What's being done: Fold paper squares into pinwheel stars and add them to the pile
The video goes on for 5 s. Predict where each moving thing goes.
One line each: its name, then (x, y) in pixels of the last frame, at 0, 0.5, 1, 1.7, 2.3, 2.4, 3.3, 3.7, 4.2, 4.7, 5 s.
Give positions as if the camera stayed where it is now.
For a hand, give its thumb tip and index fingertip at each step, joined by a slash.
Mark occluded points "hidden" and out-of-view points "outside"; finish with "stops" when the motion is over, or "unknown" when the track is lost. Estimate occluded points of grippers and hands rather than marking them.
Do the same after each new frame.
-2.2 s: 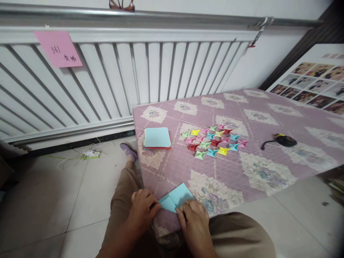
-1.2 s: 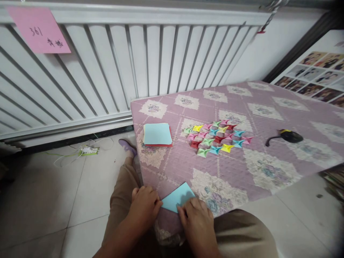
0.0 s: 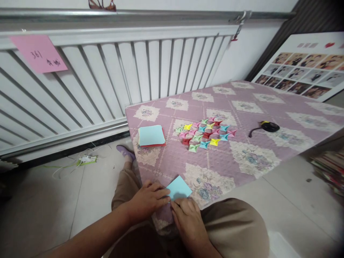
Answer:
light blue folded paper: (178, 190) (176, 191) (175, 192) (176, 188) (171, 195) (172, 195) (173, 192) stops
left hand: (164, 204)/(172, 201) (151, 203)/(162, 202) (148, 204)/(157, 201) (140, 202)/(148, 198) (166, 218)/(169, 204) (167, 213)/(171, 201) (160, 199)/(164, 198) (160, 192)/(160, 196) (160, 192)/(158, 195) stops
right hand: (176, 207)/(171, 202) (176, 212)/(171, 204) (182, 212)/(178, 206) (176, 198)/(177, 201) (178, 193)/(182, 193) (179, 193)/(182, 193) (179, 206)/(176, 208) (177, 202)/(177, 207) (176, 199)/(180, 206) stops

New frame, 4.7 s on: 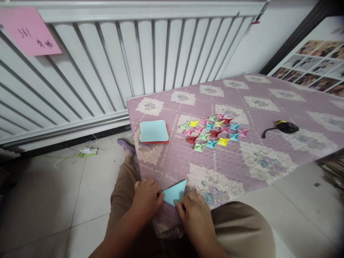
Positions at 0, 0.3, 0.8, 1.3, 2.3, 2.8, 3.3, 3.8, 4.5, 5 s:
light blue folded paper: (175, 193) (175, 193) (175, 193) (178, 193) (176, 193) (175, 194) (174, 192) (177, 191) (175, 204) (177, 202)
left hand: (160, 191)/(158, 196) (161, 191)/(158, 196) (160, 191)/(156, 193) (168, 202)/(174, 198) (154, 205)/(161, 198) (151, 203)/(158, 198) (155, 203)/(160, 198) (164, 197)/(167, 195) (169, 209)/(172, 210) (169, 207)/(168, 212)
right hand: (177, 201)/(181, 208) (177, 201)/(182, 208) (177, 200)/(182, 208) (178, 199)/(182, 204) (177, 220)/(173, 208) (185, 221)/(179, 211) (174, 205)/(172, 201) (175, 203)/(174, 204) (188, 213)/(180, 212) (187, 213)/(186, 212)

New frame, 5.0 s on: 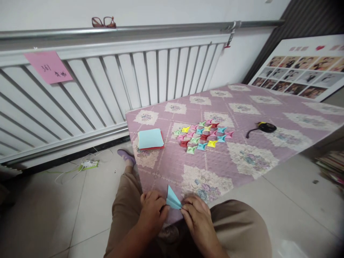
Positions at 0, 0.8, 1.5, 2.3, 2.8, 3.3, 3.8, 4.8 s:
light blue folded paper: (173, 199) (172, 200) (172, 201) (175, 205) (171, 204) (172, 202) (173, 203) (176, 215)
left hand: (166, 205)/(165, 209) (168, 199)/(165, 205) (167, 200)/(165, 204) (168, 207)/(176, 197) (172, 230)/(176, 198) (170, 230)/(171, 192) (171, 215)/(171, 190) (172, 217)/(177, 206)
right hand: (182, 209)/(181, 208) (182, 203)/(185, 210) (182, 203)/(186, 210) (185, 205)/(185, 209) (177, 219)/(171, 202) (188, 221)/(176, 207) (188, 215)/(179, 208) (189, 221)/(185, 220)

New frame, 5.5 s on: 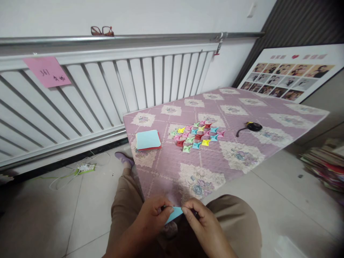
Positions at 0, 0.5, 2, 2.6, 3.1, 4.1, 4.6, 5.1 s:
light blue folded paper: (174, 214) (170, 223) (168, 198) (164, 195) (163, 196) (170, 201) (166, 203) (167, 209)
left hand: (171, 207)/(173, 214) (170, 209)/(168, 217) (171, 206)/(172, 197) (168, 201)/(169, 198) (167, 201)/(168, 198) (167, 204)/(166, 207) (162, 198)/(160, 201) (163, 200)/(166, 207)
right hand: (184, 206)/(185, 216) (175, 209)/(177, 214) (180, 198)/(180, 208) (171, 204)/(171, 213) (168, 205)/(167, 214) (174, 205)/(175, 205) (169, 216)/(168, 212) (174, 216)/(169, 208)

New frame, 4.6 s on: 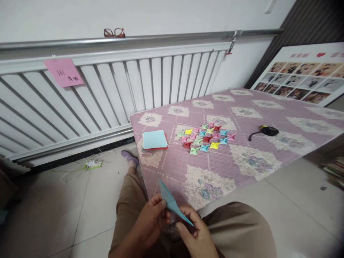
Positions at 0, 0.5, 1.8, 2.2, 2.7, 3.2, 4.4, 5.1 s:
light blue folded paper: (173, 205) (174, 212) (176, 216) (176, 222) (172, 205) (167, 204) (175, 217) (174, 216)
left hand: (169, 199)/(167, 202) (169, 201)/(172, 209) (170, 202)/(171, 210) (171, 204)/(174, 208) (174, 206)/(174, 195) (173, 206)/(175, 197) (173, 209)/(174, 198) (173, 211)/(175, 198)
right hand: (176, 219)/(174, 215) (181, 219)/(176, 211) (177, 216)/(176, 214) (176, 215)/(176, 212) (178, 211)/(174, 212) (176, 214)/(173, 214) (178, 212)/(175, 209) (176, 219)/(175, 215)

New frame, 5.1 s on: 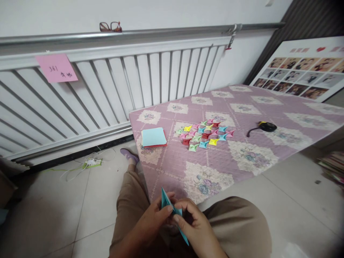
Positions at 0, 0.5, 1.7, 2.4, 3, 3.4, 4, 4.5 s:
light blue folded paper: (173, 211) (172, 210) (176, 213) (177, 219) (178, 227) (180, 227) (181, 228) (179, 220)
left hand: (173, 206)/(174, 194) (173, 206)/(174, 194) (173, 208)/(177, 201) (173, 211)/(176, 203) (171, 216)/(181, 197) (172, 216)/(183, 215) (172, 219)/(182, 223) (173, 225)/(182, 231)
right hand: (175, 214)/(174, 210) (176, 215)/(174, 206) (183, 218)/(170, 217) (178, 220)/(174, 228) (183, 225)/(178, 232) (184, 227)/(179, 237) (185, 227)/(180, 238) (187, 226)/(187, 232)

